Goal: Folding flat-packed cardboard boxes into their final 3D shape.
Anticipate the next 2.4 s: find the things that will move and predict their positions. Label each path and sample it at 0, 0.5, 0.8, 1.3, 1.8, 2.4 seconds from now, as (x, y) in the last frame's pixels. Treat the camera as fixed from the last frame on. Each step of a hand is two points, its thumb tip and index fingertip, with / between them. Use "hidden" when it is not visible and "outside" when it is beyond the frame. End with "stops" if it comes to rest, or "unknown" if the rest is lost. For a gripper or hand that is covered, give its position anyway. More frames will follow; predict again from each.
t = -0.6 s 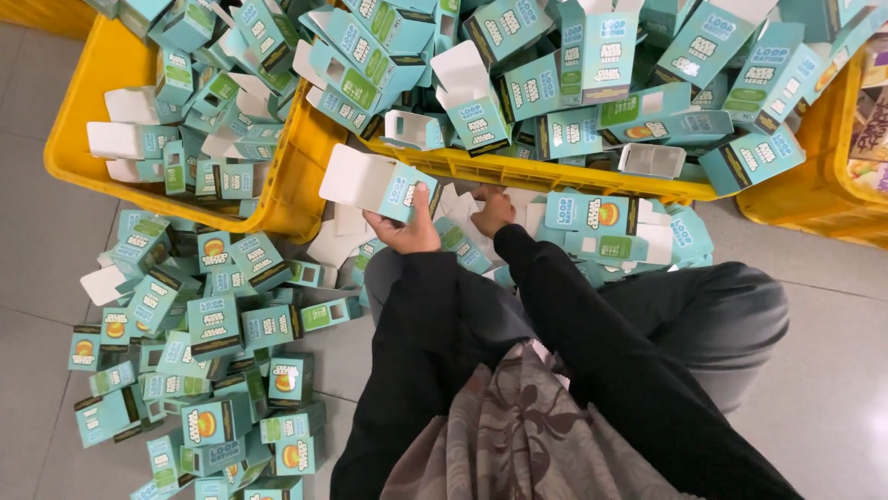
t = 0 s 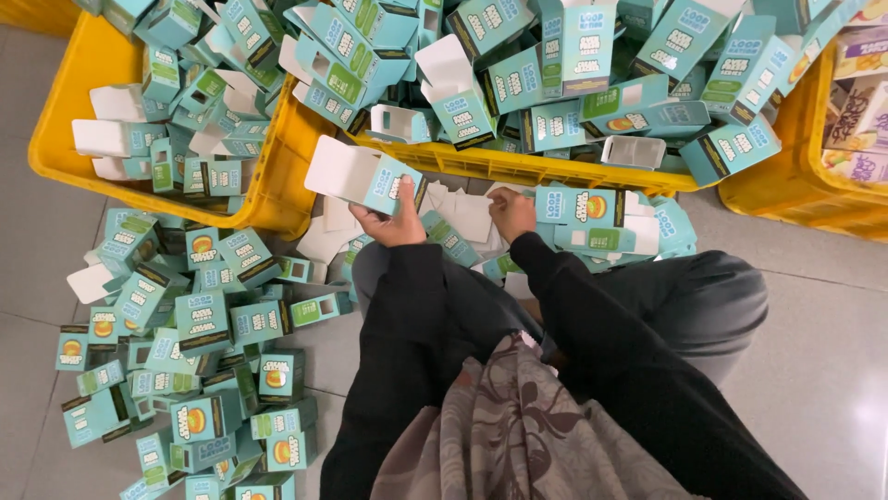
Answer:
teal cardboard box: (375, 181) (489, 234) (499, 228) (490, 231) (513, 228) (514, 220)
white cardboard insert: (473, 215) (533, 205) (539, 223) (617, 182) (547, 252) hidden
left hand: (412, 175)/(371, 182) (487, 239)/(481, 225) (488, 229)/(489, 220) (516, 247)/(485, 211) (530, 242)/(507, 216) (518, 232)/(502, 207)
right hand: (494, 207)/(489, 198) (564, 214)/(567, 210) (547, 239)/(544, 234) (619, 211)/(648, 192) (587, 268)/(566, 271) (525, 252)/(503, 245)

